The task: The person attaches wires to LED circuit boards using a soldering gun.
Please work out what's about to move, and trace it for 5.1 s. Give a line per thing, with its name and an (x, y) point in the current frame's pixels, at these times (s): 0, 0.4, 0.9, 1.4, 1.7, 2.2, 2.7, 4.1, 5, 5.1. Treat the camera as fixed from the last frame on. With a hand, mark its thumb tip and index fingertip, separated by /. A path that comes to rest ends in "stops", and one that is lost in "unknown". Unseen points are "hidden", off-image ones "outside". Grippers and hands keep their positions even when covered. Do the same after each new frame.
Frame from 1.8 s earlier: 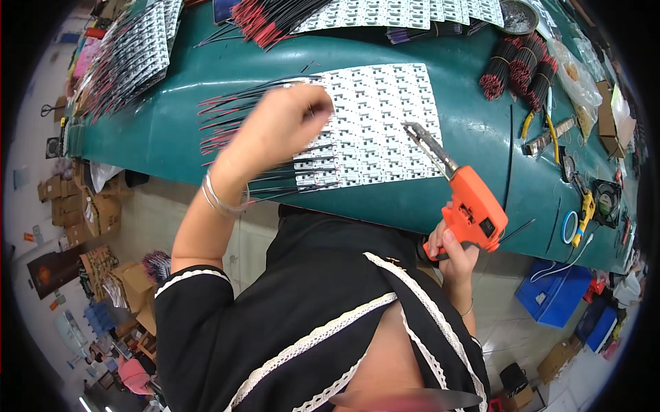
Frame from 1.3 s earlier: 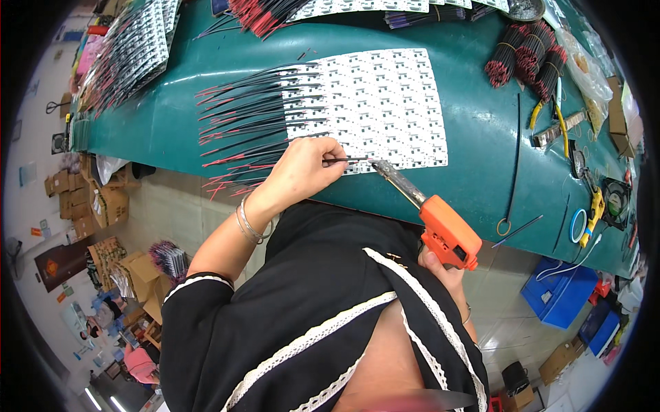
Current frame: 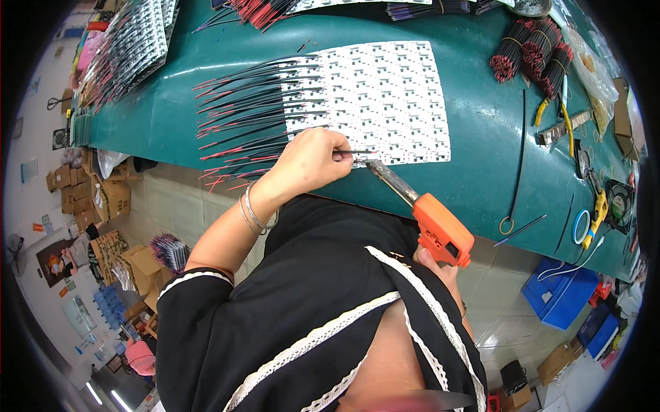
orange soldering gun: (442, 228) (442, 227) (462, 221) (456, 214) (453, 212) (444, 212) (441, 211) (464, 201) (485, 197) (488, 196)
left hand: (345, 160)/(342, 154) (346, 161)/(342, 156) (347, 151)/(348, 144) (338, 149)/(349, 137) (336, 142)/(343, 135) (342, 150)/(343, 147) (342, 149)/(342, 147) (344, 150)/(344, 147) outside outside
right hand: (419, 253)/(420, 239) (421, 250)/(423, 236) (440, 242)/(434, 234) (431, 239)/(430, 226) (427, 241)/(427, 225) (422, 238)/(423, 222) (420, 237)/(423, 226) (440, 225)/(436, 214) (458, 215)/(457, 197) (460, 215)/(458, 197)

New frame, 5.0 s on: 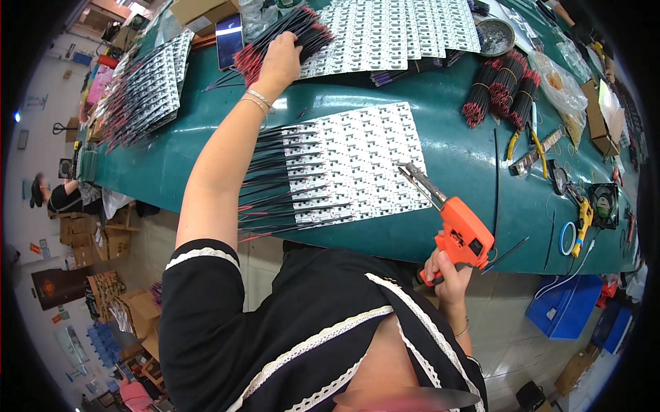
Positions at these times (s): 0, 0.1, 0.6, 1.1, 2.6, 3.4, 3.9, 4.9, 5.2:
orange soldering gun: (465, 232) (467, 230) (459, 225) (443, 236) (427, 238) (431, 239) (446, 231) (434, 227) (437, 228)
bunch of black wires with red tips: (296, 39) (292, 23) (331, 179) (328, 183) (333, 189) (338, 183) (339, 184) (328, 177) (327, 176)
left hand: (299, 46)/(293, 36) (291, 34)/(284, 25) (328, 189)/(327, 176) (330, 195)/(325, 188) (336, 195)/(328, 190) (339, 193)/(326, 189) (338, 194)/(328, 190) (333, 186)/(325, 182) (333, 185)/(327, 177)
right hand: (443, 251)/(440, 235) (444, 250)/(441, 235) (438, 246)/(432, 231) (423, 261)/(420, 245) (411, 263)/(410, 251) (414, 263)/(412, 254) (425, 255)/(421, 241) (415, 254)/(414, 241) (415, 256)/(415, 239)

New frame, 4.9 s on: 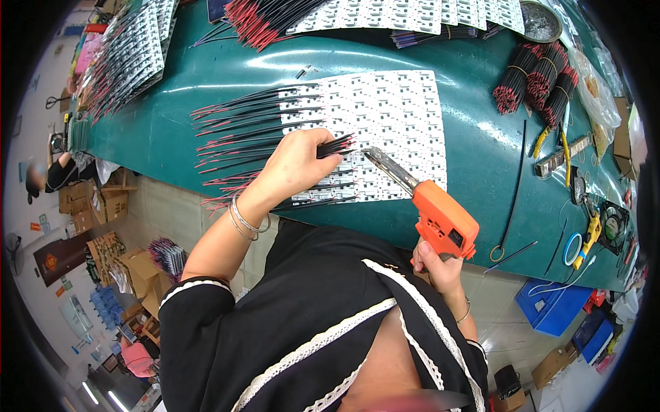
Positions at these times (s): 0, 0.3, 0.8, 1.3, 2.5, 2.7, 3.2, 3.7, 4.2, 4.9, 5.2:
orange soldering gun: (444, 218) (447, 219) (439, 217) (440, 216) (455, 210) (454, 207) (443, 204) (439, 202) (443, 203) (449, 201) (454, 193)
bunch of black wires with red tips: (331, 147) (330, 146) (337, 146) (339, 145) (344, 146) (334, 139) (326, 133) (331, 137) (333, 137) (340, 135) (330, 125)
left hand: (336, 159)/(327, 152) (336, 159)/(329, 147) (341, 157)/(332, 149) (342, 156)/(333, 148) (344, 155)/(337, 149) (337, 148)/(335, 138) (336, 143)/(323, 139) (337, 144)/(329, 139) (339, 144)/(326, 141) (343, 144)/(332, 138) (336, 135)/(329, 128)
right hand: (420, 245)/(420, 229) (420, 246)/(422, 227) (415, 245)/(416, 228) (417, 239)/(418, 227) (431, 235)/(427, 227) (431, 232)/(427, 225) (421, 229)/(419, 212) (419, 226)/(417, 218) (422, 227)/(419, 215) (425, 227)/(423, 211) (431, 218)/(426, 214)

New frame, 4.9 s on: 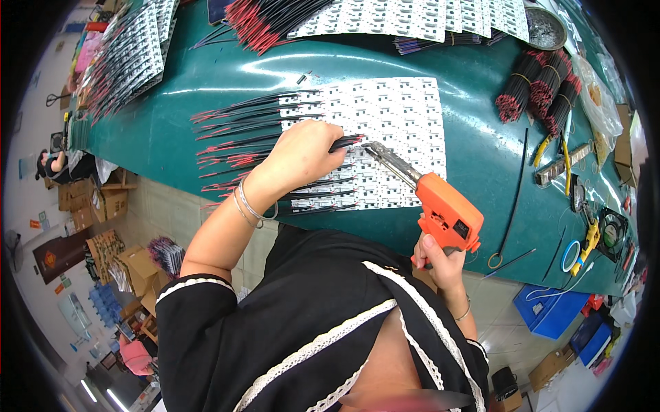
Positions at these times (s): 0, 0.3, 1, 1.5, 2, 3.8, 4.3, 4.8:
orange soldering gun: (449, 210) (454, 202) (441, 196) (443, 196) (439, 197) (444, 177) stops
bunch of black wires with red tips: (341, 142) (331, 132) (330, 135) (333, 134) (336, 133) (326, 124) (328, 122) (328, 117)
left hand: (344, 151)/(333, 145) (337, 142)/(330, 135) (337, 140)/(330, 133) (339, 139)/(332, 131) (340, 141)/(333, 133) (336, 128)/(322, 127) (337, 127)/(324, 124) (337, 126)/(327, 123)
right hand: (424, 235)/(422, 219) (430, 227)/(426, 223) (422, 220)/(419, 216) (421, 220)/(420, 219) (419, 221)/(420, 223) (424, 204)/(420, 193) (420, 204)/(420, 198) (423, 206)/(421, 202)

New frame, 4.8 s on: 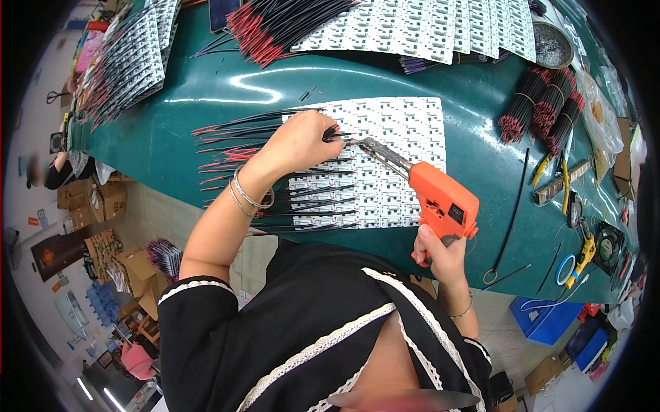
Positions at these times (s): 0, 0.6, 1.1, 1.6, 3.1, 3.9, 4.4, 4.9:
orange soldering gun: (443, 200) (491, 194) (457, 184) (440, 182) (463, 161) (442, 165) (449, 166) (439, 166)
bunch of black wires with red tips: (330, 134) (332, 134) (326, 126) (329, 129) (319, 123) (324, 116) stops
left hand: (338, 143)/(328, 139) (338, 143)/(330, 138) (338, 133)/(332, 125) (339, 132)/(332, 126) (329, 126)/(328, 116) (333, 118)/(328, 116) stops
right hand: (422, 225)/(419, 220) (458, 226)/(453, 198) (435, 211)/(432, 194) (422, 207)/(422, 208) (441, 188)/(435, 171) (423, 191)/(423, 188) (424, 194)/(426, 186) (420, 192)/(421, 193)

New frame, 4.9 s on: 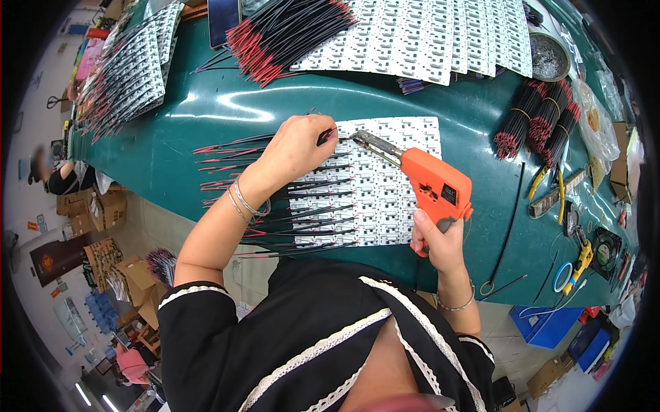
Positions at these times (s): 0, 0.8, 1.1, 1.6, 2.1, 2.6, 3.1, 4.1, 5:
orange soldering gun: (436, 185) (439, 188) (442, 189) (446, 184) (436, 183) (474, 191) (505, 203) (587, 215) (443, 170)
bunch of black wires with red tips: (325, 136) (326, 133) (328, 134) (328, 135) (333, 140) (330, 138) (310, 125) hidden hidden
small bunch of black wires with red tips: hidden hidden hidden hidden hidden hidden hidden (312, 35) (325, 118)
left hand: (332, 137)/(329, 135) (333, 138)/(330, 133) (333, 138)/(331, 133) (336, 138)/(330, 135) (341, 140)/(331, 138) (342, 142)/(333, 136) (313, 128)/(311, 121) (323, 46)/(322, 41) (335, 125)/(322, 122)
right hand: (417, 211)/(418, 212) (420, 214)/(419, 212) (422, 216)/(422, 216) (425, 210)/(424, 203) (418, 210)/(418, 209) (447, 215)/(444, 205) (478, 224)/(474, 208) (558, 224)/(560, 189) (423, 195)/(421, 186)

